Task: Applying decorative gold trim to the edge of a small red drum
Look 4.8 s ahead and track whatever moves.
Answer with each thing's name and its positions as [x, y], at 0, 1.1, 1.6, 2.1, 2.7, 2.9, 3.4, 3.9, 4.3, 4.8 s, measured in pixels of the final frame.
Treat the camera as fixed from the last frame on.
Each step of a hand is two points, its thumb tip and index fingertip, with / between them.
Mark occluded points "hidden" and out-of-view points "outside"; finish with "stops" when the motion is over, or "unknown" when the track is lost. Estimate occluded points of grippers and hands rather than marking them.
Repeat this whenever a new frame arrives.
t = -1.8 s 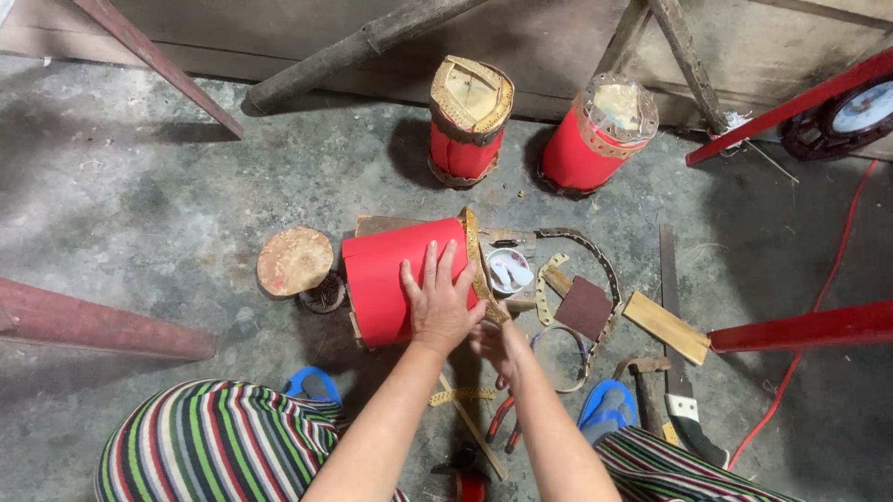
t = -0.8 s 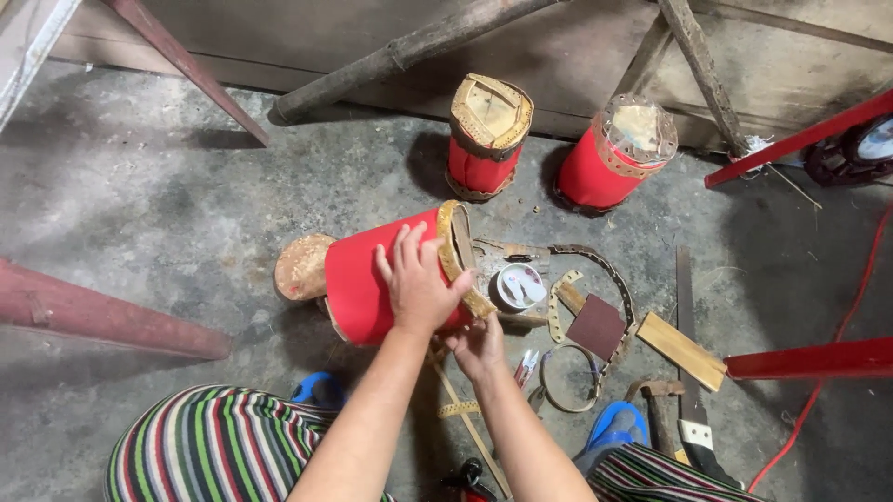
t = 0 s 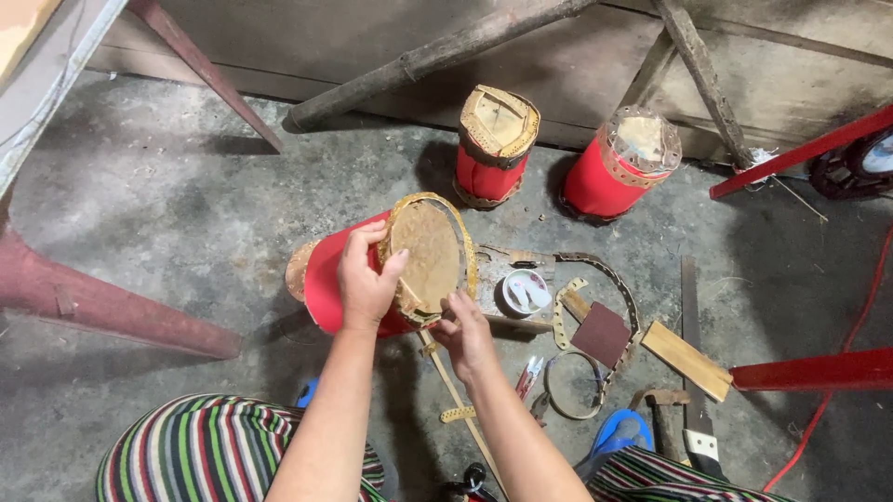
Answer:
wide red drum with plain tan head: [388, 268] [443, 245] [446, 244] [447, 244] [448, 246] [447, 248] [449, 246] stops
long gold trim strip: [465, 234] [494, 206] [486, 195] [497, 213] [499, 187] [502, 197] [513, 239] [494, 269] [482, 287] [440, 339]
left hand: [407, 252]/[386, 236] [411, 245]/[398, 228] [411, 240]/[400, 227] [412, 243]/[402, 229] [412, 242]/[404, 230] [412, 241]/[401, 228] [410, 235]/[402, 223] [405, 228]/[397, 215] [408, 224]/[400, 211] [405, 242]/[398, 210]
right hand: [454, 292]/[460, 288] [481, 278]/[501, 260] [499, 202]/[501, 175] [490, 195]/[485, 180] [490, 179]/[489, 183] [497, 194]/[495, 194] [509, 242]/[506, 226] [491, 284]/[489, 273] [476, 300]/[480, 287] [469, 307]/[473, 281]

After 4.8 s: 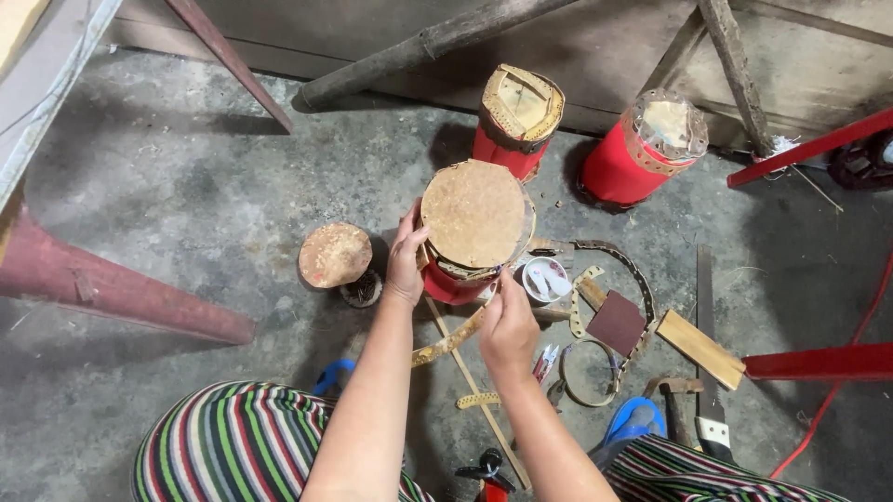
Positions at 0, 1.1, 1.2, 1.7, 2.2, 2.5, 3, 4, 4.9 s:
long gold trim strip: [467, 329] [468, 286] [465, 285] [450, 271] [443, 255] [450, 282] [443, 261] [427, 259] [429, 250]
left hand: [433, 230]/[424, 197] [434, 244]/[424, 210] [431, 243]/[418, 212] [433, 243]/[425, 244] [432, 253]/[423, 248] [434, 249]/[429, 250] [435, 252]/[430, 254] [432, 252]/[430, 257] [420, 240]/[415, 243]
right hand: [497, 297]/[501, 270] [494, 289]/[492, 285] [491, 289]/[490, 286] [476, 281]/[488, 278] [465, 273]/[482, 286] [466, 283]/[475, 286] [460, 272]/[476, 279] [446, 263]/[460, 271] [442, 269]/[460, 274]

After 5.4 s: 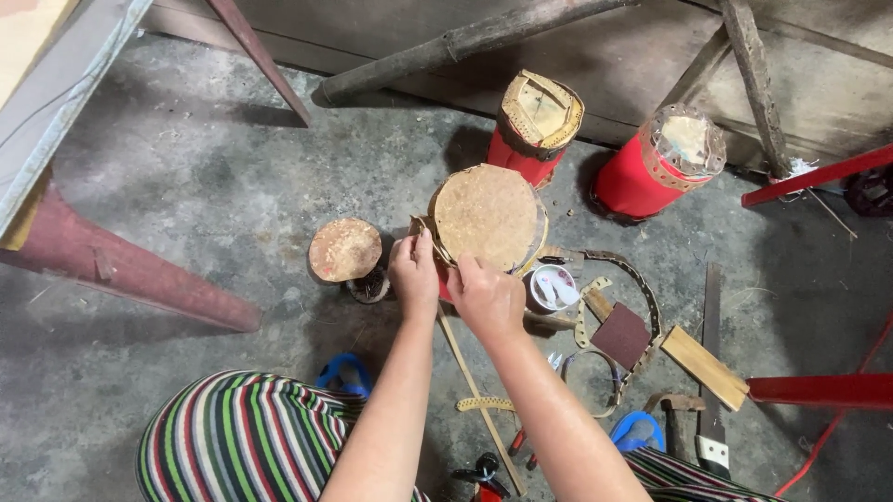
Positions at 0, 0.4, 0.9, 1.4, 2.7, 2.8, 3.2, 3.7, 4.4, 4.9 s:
wide red drum with plain tan head: [486, 227] [486, 227] [487, 230] [484, 235] [430, 252] [432, 254] [438, 259] [439, 265] stops
long gold trim strip: [441, 252] [445, 258] [449, 264] [472, 277] [494, 235] [496, 237] [504, 245] [506, 254] stops
left hand: [426, 232]/[426, 242] [430, 228]/[425, 228] [429, 226]/[428, 228] [430, 223]/[427, 218] [493, 246]/[482, 220] [495, 250]/[486, 222] [507, 259]/[495, 247] [499, 269]/[494, 265] [503, 284]/[495, 278] [504, 281]/[491, 281]
right hand: [454, 274]/[467, 281] [452, 273]/[468, 281] [460, 278]/[473, 284] [543, 248]/[544, 246] [503, 262]/[476, 265] [499, 266]/[473, 271] [505, 281]/[482, 291] [522, 290]/[523, 277] [516, 296]/[523, 272] [517, 294]/[511, 266]

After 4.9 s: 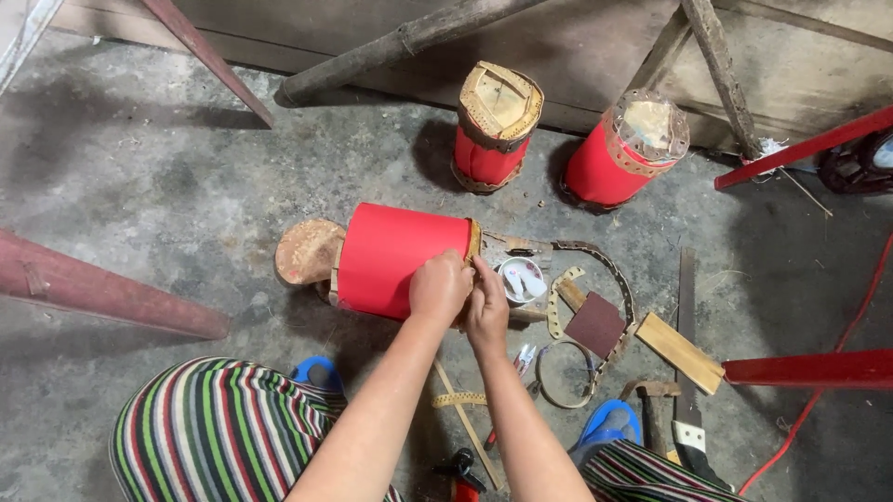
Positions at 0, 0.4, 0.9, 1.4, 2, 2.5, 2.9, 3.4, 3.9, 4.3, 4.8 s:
long gold trim strip: [474, 248] [475, 255] [474, 263] [473, 269] [476, 259] [473, 271] stops
right hand: [482, 285]/[474, 258] [472, 286]/[498, 251] [482, 285]/[488, 277] [466, 315]/[471, 312] [464, 303]/[476, 279] [554, 281]/[563, 265] [537, 295]/[552, 286] [543, 281]/[558, 265] [521, 297]/[522, 283] [518, 280]/[524, 283] [524, 286]/[525, 284]

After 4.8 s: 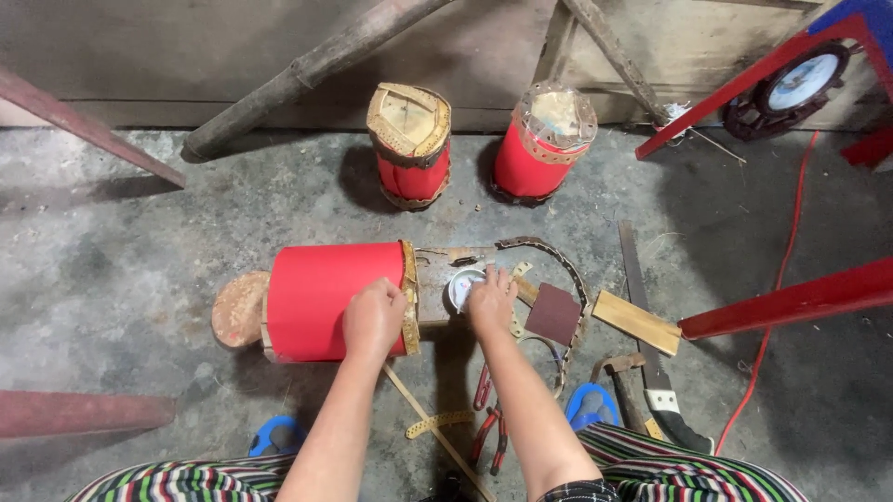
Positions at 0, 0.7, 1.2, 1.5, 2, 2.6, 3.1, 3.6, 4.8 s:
right hand: [472, 296]/[473, 294] [473, 283]/[477, 285] [467, 285]/[467, 283] [469, 290]/[470, 290] [471, 302]/[470, 305] [475, 291]/[476, 290] [476, 288]/[478, 289] [466, 289]/[475, 287] [414, 279]/[417, 280]

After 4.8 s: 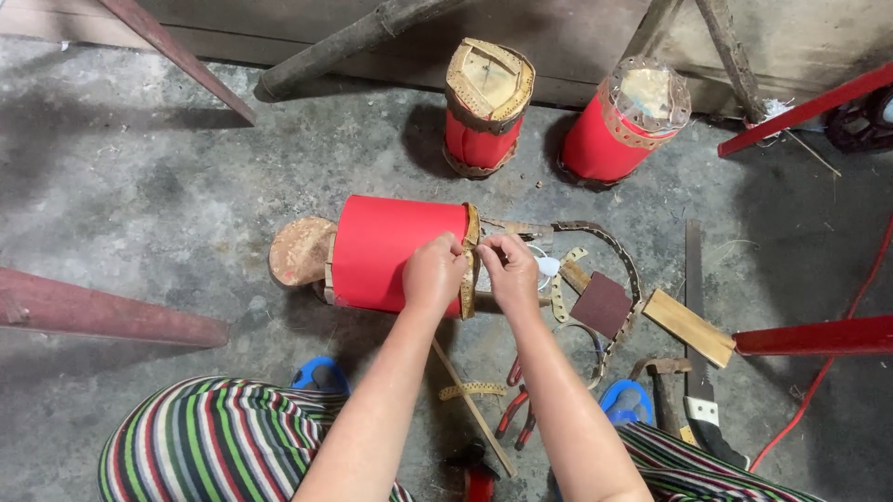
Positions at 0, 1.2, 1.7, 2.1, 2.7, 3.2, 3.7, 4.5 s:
long gold trim strip: [470, 261] [470, 260] [471, 258] [471, 262] [472, 260] [472, 251] [474, 250] [491, 260]
small metal nail: [472, 247] hidden [472, 237] [470, 234] [463, 229] [461, 208] [463, 205] hidden
left hand: [460, 261]/[459, 256] [464, 262]/[458, 251] [468, 257]/[463, 240] [465, 242]/[459, 239] [463, 234]/[459, 237] [463, 213]/[460, 215] [467, 212]/[463, 212] [461, 229]/[476, 216]
right hand: [476, 245]/[479, 246] [478, 243]/[479, 246] [483, 232]/[485, 234] [480, 235]/[482, 234] [505, 238]/[505, 246] [491, 297]/[480, 288] [456, 307]/[477, 292] [471, 297]/[475, 301]

